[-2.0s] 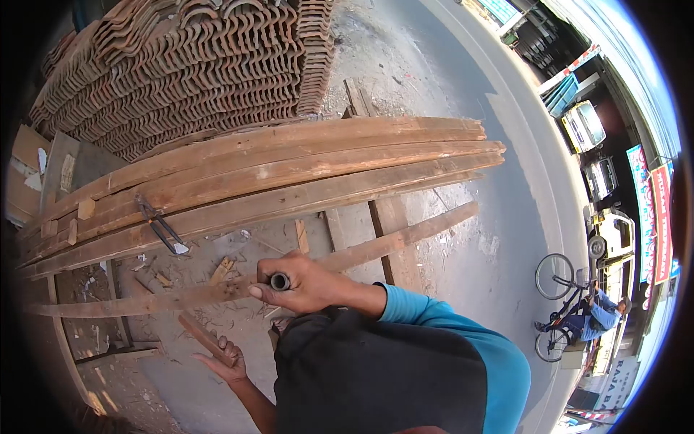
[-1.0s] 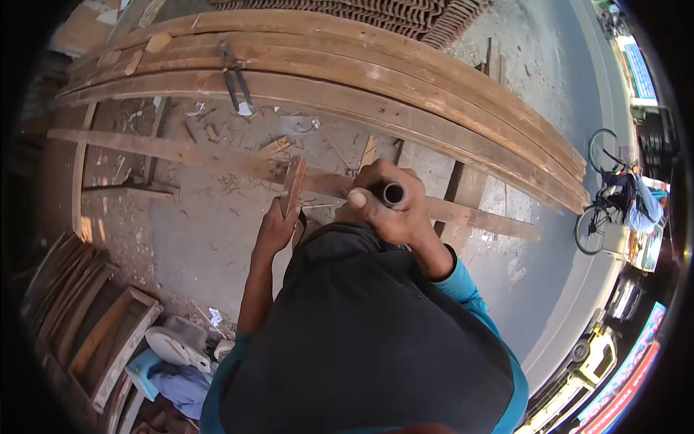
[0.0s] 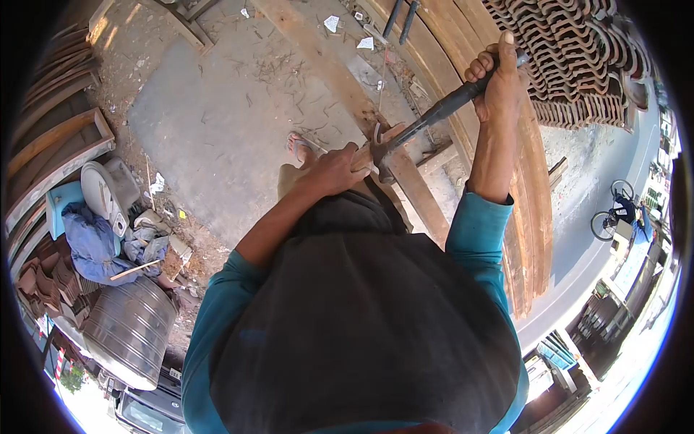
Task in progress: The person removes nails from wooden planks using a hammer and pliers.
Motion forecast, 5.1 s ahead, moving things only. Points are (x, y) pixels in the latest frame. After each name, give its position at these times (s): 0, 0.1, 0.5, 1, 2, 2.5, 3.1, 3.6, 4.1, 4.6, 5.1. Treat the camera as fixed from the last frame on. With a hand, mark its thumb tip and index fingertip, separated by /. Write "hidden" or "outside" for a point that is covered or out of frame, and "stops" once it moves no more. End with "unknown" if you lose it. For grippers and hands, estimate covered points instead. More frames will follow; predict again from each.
claw hammer with black pipe handle: (437, 112) (440, 119) (441, 135) (434, 128) (426, 81) (417, 77) (363, 62) (318, 15) (357, 31) (374, 74) (398, 98)
short wooden block: (363, 157) (359, 156) (353, 150) (351, 148) (365, 153) (366, 147) (368, 143) (372, 141) (361, 147) (372, 146) (375, 146)
left hand: (368, 173)/(350, 156) (358, 173)/(344, 153) (349, 165)/(342, 144) (344, 163)/(340, 142) (357, 172)/(349, 149) (369, 162)/(353, 148) (366, 157)/(352, 142) (368, 157)/(353, 143) (373, 156)/(361, 132) (374, 160)/(358, 147) (379, 159)/(360, 151)
right hand: (510, 34)/(492, 52) (523, 59)/(504, 72) (531, 121)/(512, 125) (547, 120)/(524, 131) outside/(468, 11) outside (287, 7)/(313, 16) (283, 30)/(310, 33) (335, 25)/(349, 34) outside/(345, 3) outside/(379, 9)

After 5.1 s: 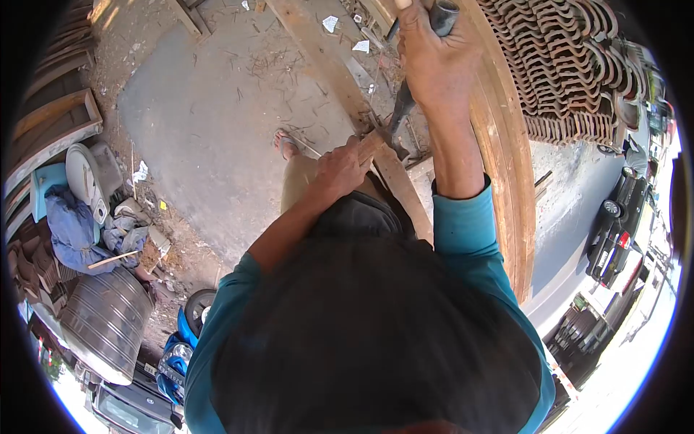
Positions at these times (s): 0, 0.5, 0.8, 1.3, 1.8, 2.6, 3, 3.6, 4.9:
claw hammer with black pipe handle: (406, 98) (411, 89) (418, 97) (420, 149) (456, 146) (471, 227) (434, 265) (439, 290) (458, 216)
short wooden block: (368, 146) (368, 143) (364, 145) (369, 141) (366, 156) (377, 141) (377, 139) (378, 136) (338, 113)
left hand: (370, 160)/(352, 151) (369, 161)/(354, 141) (373, 153)/(354, 139) (370, 158)/(350, 143) (370, 167)/(354, 153) (379, 168)/(353, 156) (382, 163)/(369, 161) (372, 168)/(373, 162) (326, 137)/(315, 116)
right hand: outside/(398, 10) outside/(430, 26) (447, 31)/(451, 62) (459, 122)/(460, 136) (465, 79)/(468, 117) (522, 255)/(502, 252) (482, 313)/(465, 300) (396, 329)/(417, 325) (501, 228)/(482, 232)

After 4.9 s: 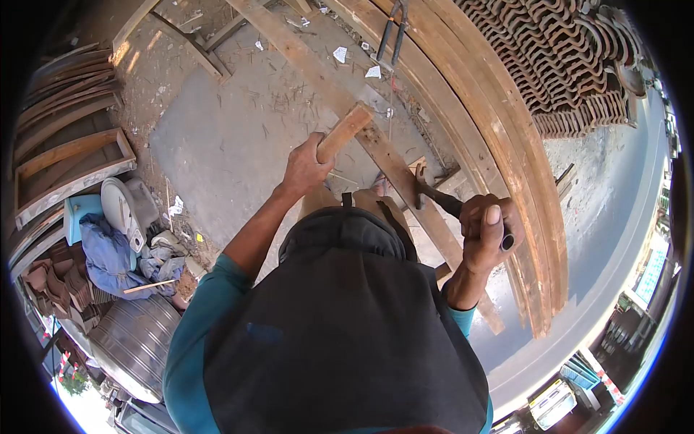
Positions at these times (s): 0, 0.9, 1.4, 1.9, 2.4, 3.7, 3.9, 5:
claw hammer with black pipe handle: (448, 203) (388, 113) (349, 69) (363, 82) (383, 131) (408, 125) (408, 141) (472, 231)
short wooden block: (343, 132) (370, 144) (370, 158) (366, 156) (369, 156) (363, 156) (368, 153) (370, 143)
left hand: (334, 155)/(322, 138) (361, 169)/(347, 157) (367, 173)/(353, 162) (368, 172)/(352, 162) (364, 164)/(351, 154) (363, 173)/(350, 160) (361, 172)/(350, 158) (370, 175)/(355, 168)
right hand: (493, 208)/(479, 218) (388, 26)/(394, 56) (302, 5)/(312, 19) (359, 11)/(374, 28) (397, 76)/(414, 109) (400, 52)/(418, 90) (377, 59)/(379, 63) (538, 259)/(519, 262)

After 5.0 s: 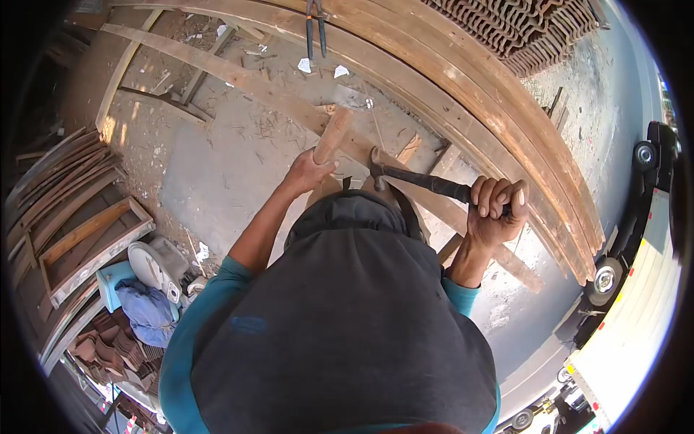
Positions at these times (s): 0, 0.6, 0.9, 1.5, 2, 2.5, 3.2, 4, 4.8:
claw hammer with black pipe handle: (436, 184) (414, 187) (366, 198) (445, 207) (465, 186) (430, 181) (320, 181) (239, 280) (240, 243)
short wooden block: (332, 136) (283, 176) (266, 202) (293, 176) (434, 63) (412, 64) stops
long narrow wooden plank: (291, 105) (291, 105) (291, 105) (291, 105) (291, 105) (291, 105) (248, 76) (252, 102) (231, 109)
left hand: (338, 165)/(326, 164) (293, 193)/(288, 198) (277, 214)/(272, 218) (294, 192)/(287, 173) (422, 76)/(421, 49) (367, 137)/(372, 112) (311, 134)/(314, 113) (275, 156)/(286, 127) (254, 156)/(278, 141)
right hand: (527, 191)/(506, 202) (490, 177)/(480, 196) (342, 172)/(360, 182) (469, 202)/(460, 208) (447, 164)/(454, 170) (503, 180)/(488, 198) (319, 186)/(336, 186) (237, 303)/(252, 292) (223, 273)/(246, 266)

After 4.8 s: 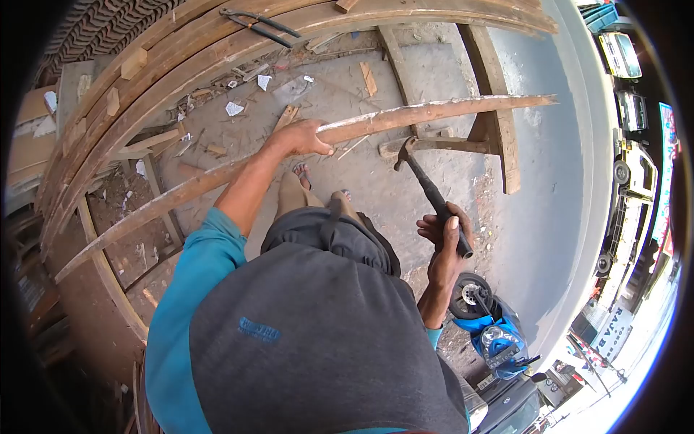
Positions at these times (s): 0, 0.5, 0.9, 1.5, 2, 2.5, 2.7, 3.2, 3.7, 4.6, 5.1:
claw hammer with black pipe handle: (430, 192) (448, 178) (420, 194) (446, 187) (441, 190) (432, 184) (423, 172) (396, 149) (358, 150) (372, 176) (342, 151)
long narrow wooden plank: (249, 165) (255, 182) (255, 181) (261, 170) (261, 159) (257, 147) (259, 136) (252, 140) (231, 153) (234, 144) (229, 150)
left hand: (328, 156)/(325, 134) (334, 172)/(329, 135) (288, 192)/(273, 156) (270, 190)/(264, 159) (261, 181)/(261, 147) (261, 161)/(258, 136) (264, 145)/(256, 125) (266, 134)/(257, 122) (246, 138)/(232, 124) (283, 128)/(276, 114) (247, 163)/(237, 133)
right hand: (457, 218)/(448, 204) (448, 218)/(449, 203) (419, 241)/(416, 225) (440, 202)/(436, 183) (433, 206)/(425, 196) (424, 197)/(417, 191) (413, 192)/(409, 188) (392, 165)/(390, 168) (354, 169)/(358, 184) (369, 201)/(376, 208) (322, 161)/(329, 170)

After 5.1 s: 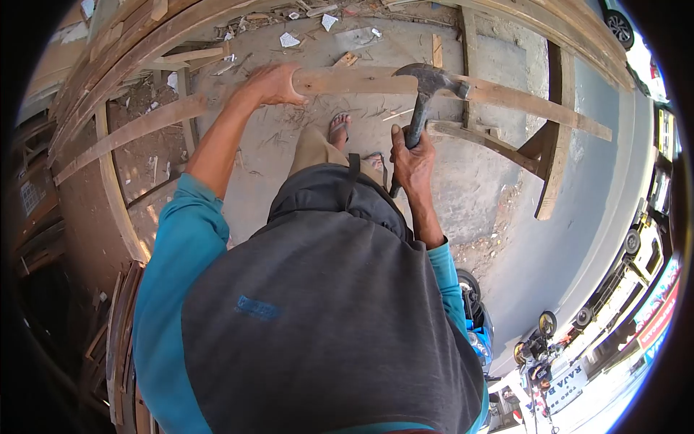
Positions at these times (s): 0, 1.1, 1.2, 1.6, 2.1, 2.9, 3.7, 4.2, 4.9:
claw hammer with black pipe handle: (416, 125) (392, 112) (393, 114) (417, 152) (443, 207) (469, 233) (402, 165) (440, 222) (385, 190)
long narrow wooden plank: (282, 82) (281, 80) (278, 80) (277, 91) (278, 114) (267, 118) (259, 115) (214, 125) (188, 125)
left hand: (304, 103)/(300, 68) (312, 100)/(301, 66) (312, 99)/(298, 65) (316, 118)/(299, 78) (309, 132)/(307, 103) (314, 145)/(308, 119) (316, 145)/(305, 119) (319, 148)/(303, 123) (264, 224)/(259, 215)
right hand: (392, 128)/(395, 140) (387, 125)/(396, 130) (388, 125)/(396, 131) (401, 156)/(407, 167) (430, 212)/(428, 217) (440, 256)/(442, 212) (402, 183)/(416, 181) (417, 225)/(417, 210) (367, 176)/(388, 170)

